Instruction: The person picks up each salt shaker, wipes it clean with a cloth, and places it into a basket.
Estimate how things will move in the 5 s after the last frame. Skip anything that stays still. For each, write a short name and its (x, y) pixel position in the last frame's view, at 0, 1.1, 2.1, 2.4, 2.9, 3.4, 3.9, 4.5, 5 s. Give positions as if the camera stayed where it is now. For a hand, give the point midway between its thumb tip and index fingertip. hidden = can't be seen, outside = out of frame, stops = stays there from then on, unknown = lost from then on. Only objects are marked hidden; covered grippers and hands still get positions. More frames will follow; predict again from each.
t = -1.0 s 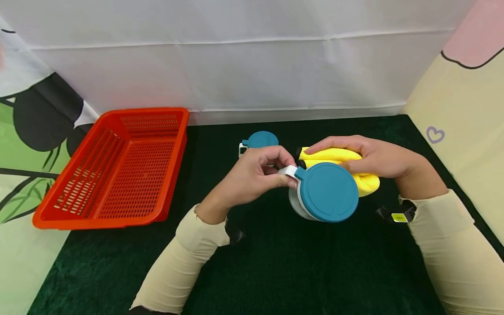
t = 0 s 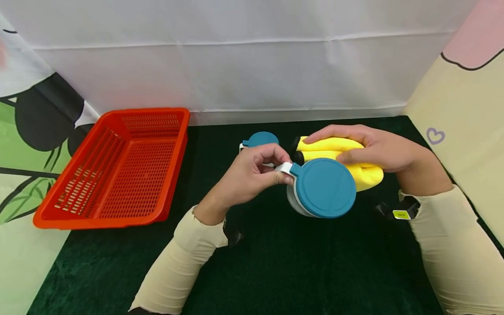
salt shaker with blue lid: (320, 188) (309, 149) (305, 150) (309, 152) (310, 151) (308, 147) (306, 148) (303, 149) (299, 153)
yellow cloth: (345, 160) (347, 154) (345, 151) (348, 145) (351, 138) (352, 138) (347, 142) (342, 144) (332, 151)
left hand: (282, 173) (276, 154) (274, 150) (276, 148) (275, 146) stops
right hand: (316, 152) (337, 136) (325, 151) (327, 142) (330, 138) (332, 140) (328, 145) (325, 149) (319, 158)

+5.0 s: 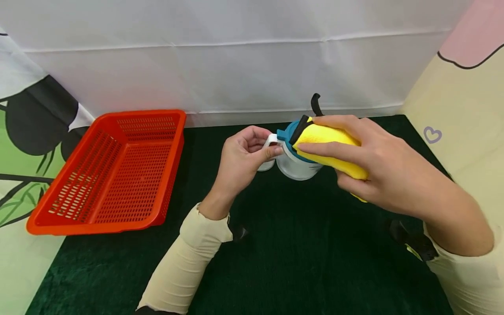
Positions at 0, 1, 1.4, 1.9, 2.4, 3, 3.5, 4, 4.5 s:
salt shaker with blue lid: (297, 154) (304, 160) (308, 157) (307, 159) (307, 158) (306, 159) (305, 156) (303, 156) (296, 153)
yellow cloth: (331, 151) (330, 141) (337, 136) (336, 139) (336, 139) (330, 139) (334, 139) (335, 140) (326, 147)
right hand: (318, 159) (313, 146) (319, 141) (318, 143) (317, 145) (312, 145) (315, 143) (315, 147) (310, 152)

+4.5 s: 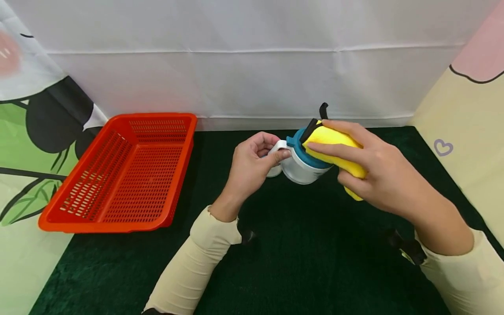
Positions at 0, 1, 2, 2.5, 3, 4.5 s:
yellow cloth: (335, 154) (326, 161) (351, 147) (331, 157) (335, 149) (327, 151)
right hand: (319, 158) (313, 170) (331, 144) (308, 164) (312, 152) (303, 152)

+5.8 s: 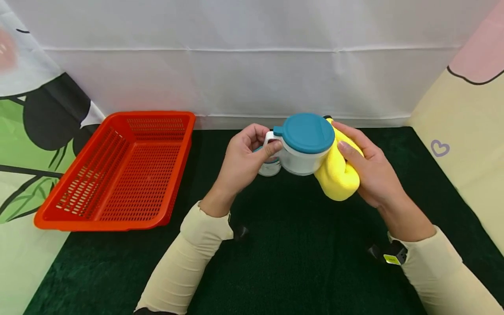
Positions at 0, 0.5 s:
salt shaker with blue lid: (305, 144) (286, 120)
yellow cloth: (338, 164) (321, 176)
left hand: (270, 143) (256, 125)
right hand: (327, 134) (310, 161)

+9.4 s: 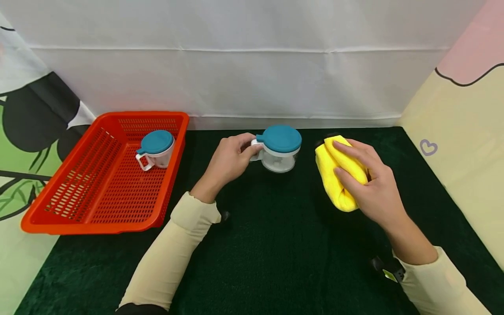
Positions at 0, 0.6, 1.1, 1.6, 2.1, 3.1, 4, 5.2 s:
salt shaker with blue lid: (280, 148) (303, 139) (303, 128) (303, 134) (303, 139) (300, 136) (295, 132) (295, 131)
yellow cloth: (340, 172) (346, 150) (337, 159) (344, 154) (344, 150) (329, 167) (324, 172) (330, 163)
left hand: (254, 146) (271, 136) (269, 128) (270, 133) (272, 136) (269, 134) (264, 130) (266, 131)
right hand: (330, 159) (339, 133) (326, 144) (336, 140) (335, 138) (322, 152) (318, 159) (316, 157)

